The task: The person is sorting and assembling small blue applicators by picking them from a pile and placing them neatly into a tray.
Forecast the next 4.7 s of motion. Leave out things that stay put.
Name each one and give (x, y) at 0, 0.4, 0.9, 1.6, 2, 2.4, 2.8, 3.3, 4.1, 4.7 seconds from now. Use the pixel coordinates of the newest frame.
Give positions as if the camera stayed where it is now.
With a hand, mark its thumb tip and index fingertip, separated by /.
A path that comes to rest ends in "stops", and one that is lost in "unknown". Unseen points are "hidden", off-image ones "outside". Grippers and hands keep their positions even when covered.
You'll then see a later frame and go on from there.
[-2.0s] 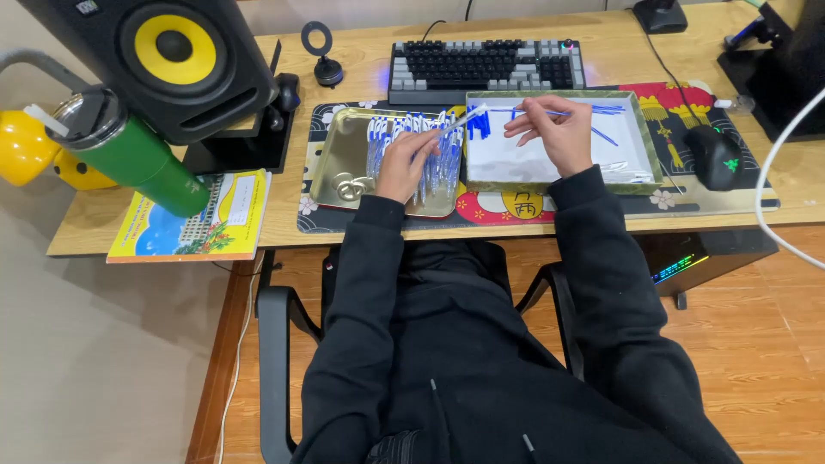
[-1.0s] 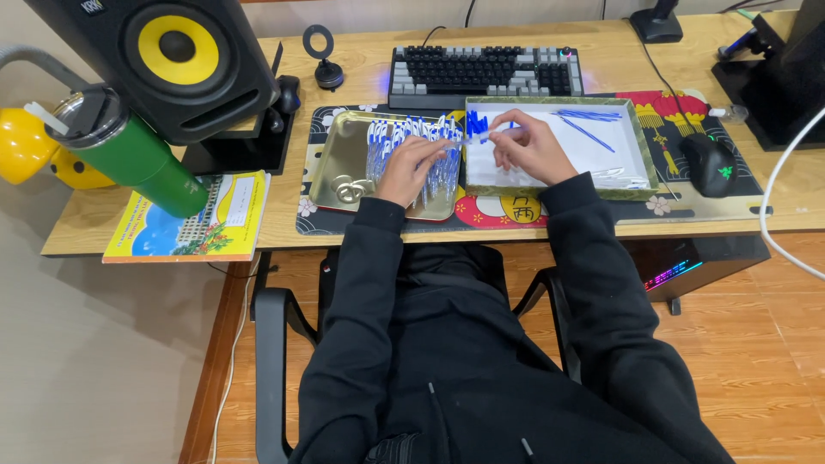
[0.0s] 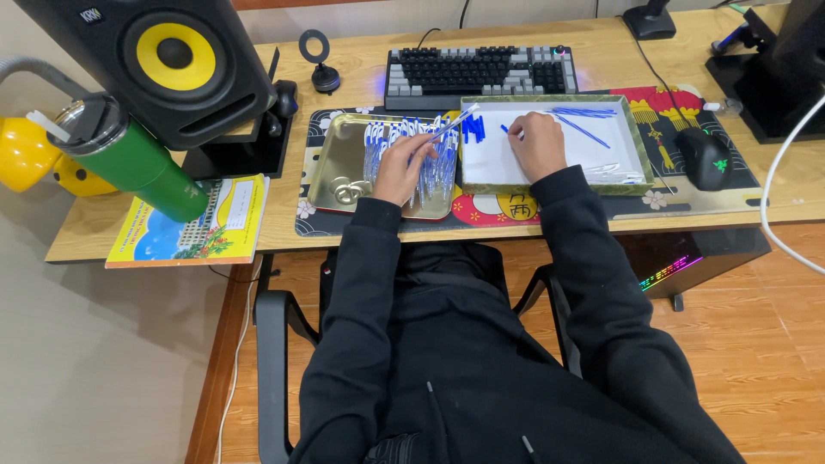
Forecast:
clear pen barrel with white end: (445, 130) (444, 128) (449, 131) (455, 134) (461, 139) (472, 143) (470, 136) (463, 139) (460, 130) (456, 136)
small blue pen plunger: (507, 130) (509, 137) (492, 113) (491, 120) (493, 127) hidden hidden hidden hidden hidden
left hand: (429, 143)/(438, 138) (428, 143)/(437, 139) (428, 146)/(438, 140) (429, 150)/(439, 140) (434, 151)/(449, 146) (440, 154)/(453, 157) (437, 148)/(446, 159) stops
right hand: (514, 137)/(511, 132) (511, 145)/(513, 139) (499, 118)/(493, 111) (496, 122)/(492, 112) (504, 120)/(485, 122) (512, 123)/(494, 119) (509, 116)/(483, 103) (507, 117)/(496, 98) (495, 112)/(469, 106) (473, 125)/(465, 100)

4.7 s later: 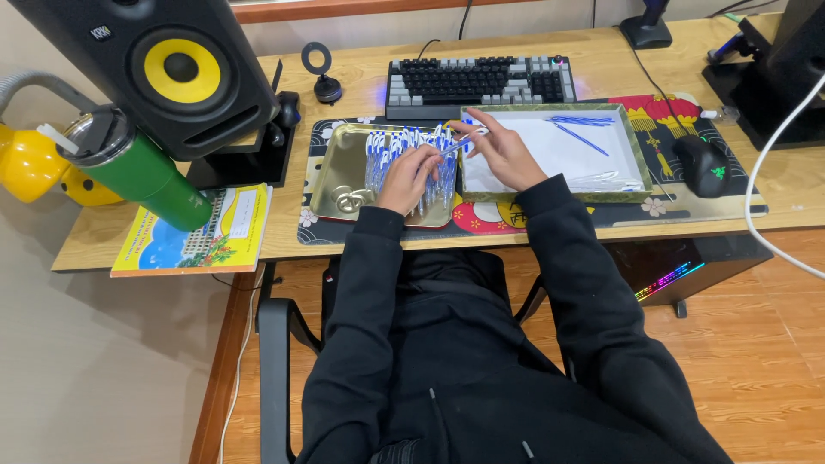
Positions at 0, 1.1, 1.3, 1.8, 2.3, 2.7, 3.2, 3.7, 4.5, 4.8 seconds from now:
clear pen barrel with white end: (456, 144) (445, 150) (421, 138) hidden hidden hidden hidden hidden hidden hidden
clear pen barrel with white end: hidden hidden hidden hidden hidden (570, 145) (462, 167) (467, 151) stops
left hand: (435, 155)/(443, 163) (436, 156)/(437, 156) (422, 153)/(420, 131) (423, 154)/(425, 146) (418, 151)/(428, 147) (428, 153)/(437, 146) (454, 179)/(453, 156) (439, 158)/(444, 155) stops
right hand: (473, 133)/(465, 109) (473, 133)/(478, 97) (498, 124)/(493, 104) (571, 141)/(572, 139) (594, 183)/(590, 178) (577, 155)/(572, 148) (467, 169)/(463, 162) (523, 197)/(523, 191) (543, 198)/(538, 194) (522, 195)/(520, 192)

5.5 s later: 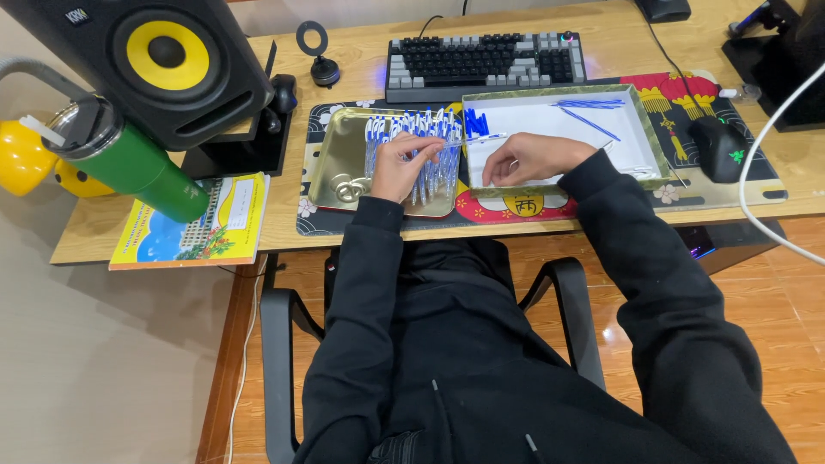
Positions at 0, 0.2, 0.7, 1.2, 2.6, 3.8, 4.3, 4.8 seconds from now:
clear pen barrel with white end: (467, 142) (465, 143) (460, 139) (462, 129) (460, 118) stops
right hand: (496, 186)/(483, 183) (494, 187)/(489, 185) (491, 165)/(485, 160) (509, 116)/(506, 110) (510, 106)/(512, 103) (572, 113)/(574, 105) (598, 121)/(599, 119) (590, 123)/(596, 121)

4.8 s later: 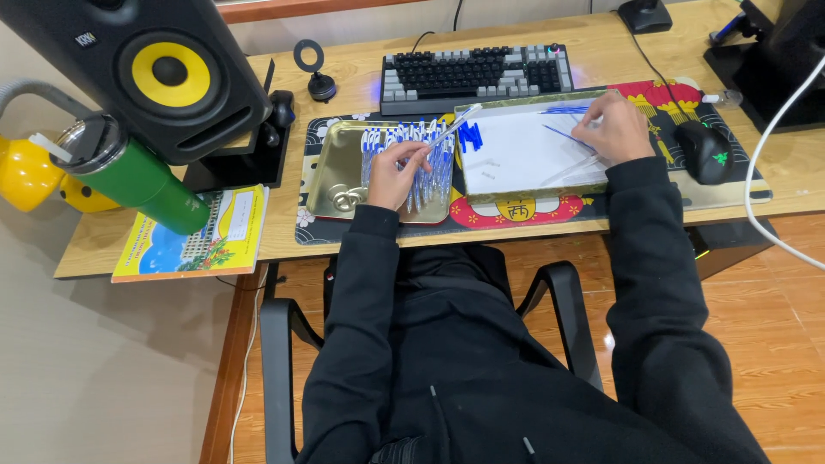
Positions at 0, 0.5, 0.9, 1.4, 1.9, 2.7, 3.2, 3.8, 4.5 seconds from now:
thin blue ink refill: (572, 138) (509, 153) (488, 166) (486, 173) (483, 174) (486, 157) (510, 109) (516, 111) hidden
right hand: (579, 131)/(585, 129) (502, 156)/(509, 148) (482, 169)/(482, 160) (487, 178)/(478, 164) (476, 181)/(481, 171) (479, 165)/(486, 165) (537, 95)/(524, 109) (524, 104)/(511, 108) (485, 134)/(495, 123)

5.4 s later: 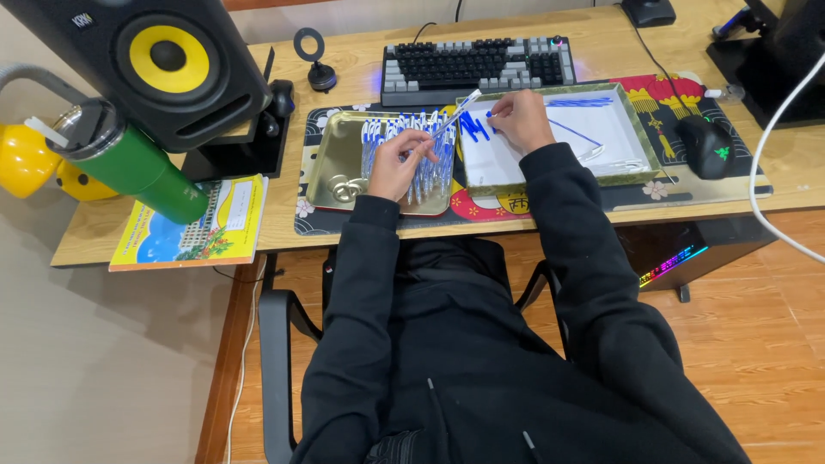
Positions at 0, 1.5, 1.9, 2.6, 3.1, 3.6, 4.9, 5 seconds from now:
small blue pen plunger: (490, 113) (486, 85) (496, 82) (493, 86) stops
right hand: (493, 120)/(492, 110) (479, 90)/(481, 89) (491, 78)/(501, 75) (494, 79)/(486, 84) (494, 77)/(488, 86) (492, 78)/(486, 86) (492, 83)/(482, 89) (490, 84)/(482, 91)

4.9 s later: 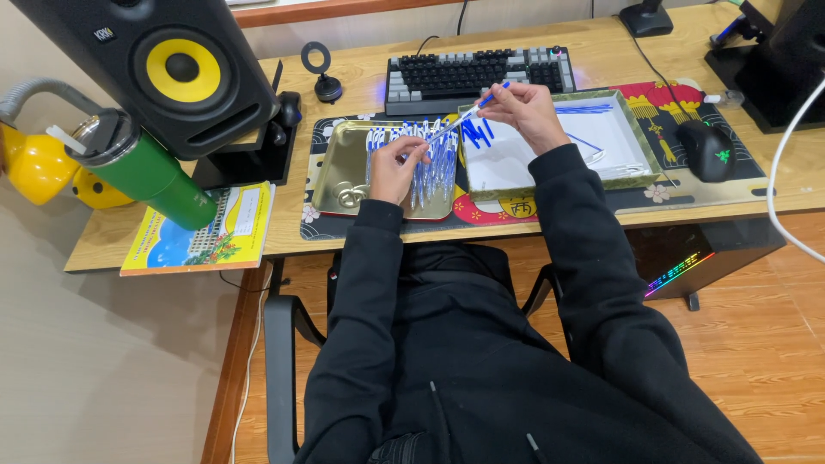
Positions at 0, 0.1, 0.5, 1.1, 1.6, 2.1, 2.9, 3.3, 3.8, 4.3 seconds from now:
small blue pen plunger: (492, 94) (490, 98) (491, 99) (491, 101) (484, 119) (489, 117) (492, 115) hidden hidden hidden
left hand: (426, 145)/(428, 147) (426, 146)/(428, 147) (434, 153)/(435, 150) (433, 149)/(435, 146) (433, 150)/(436, 149) (436, 151)/(441, 151) (437, 153)/(440, 151) (432, 150)/(436, 148) (434, 151)/(438, 151) (439, 157)/(442, 156)
right hand: (491, 90)/(482, 97) (489, 92)/(482, 98) (485, 96)/(478, 104) (497, 84)/(465, 103) (483, 109)/(468, 112) (464, 133)/(460, 126) (464, 132)/(461, 134) (484, 97)/(459, 117) (473, 114)/(463, 117) (470, 125)/(467, 125)

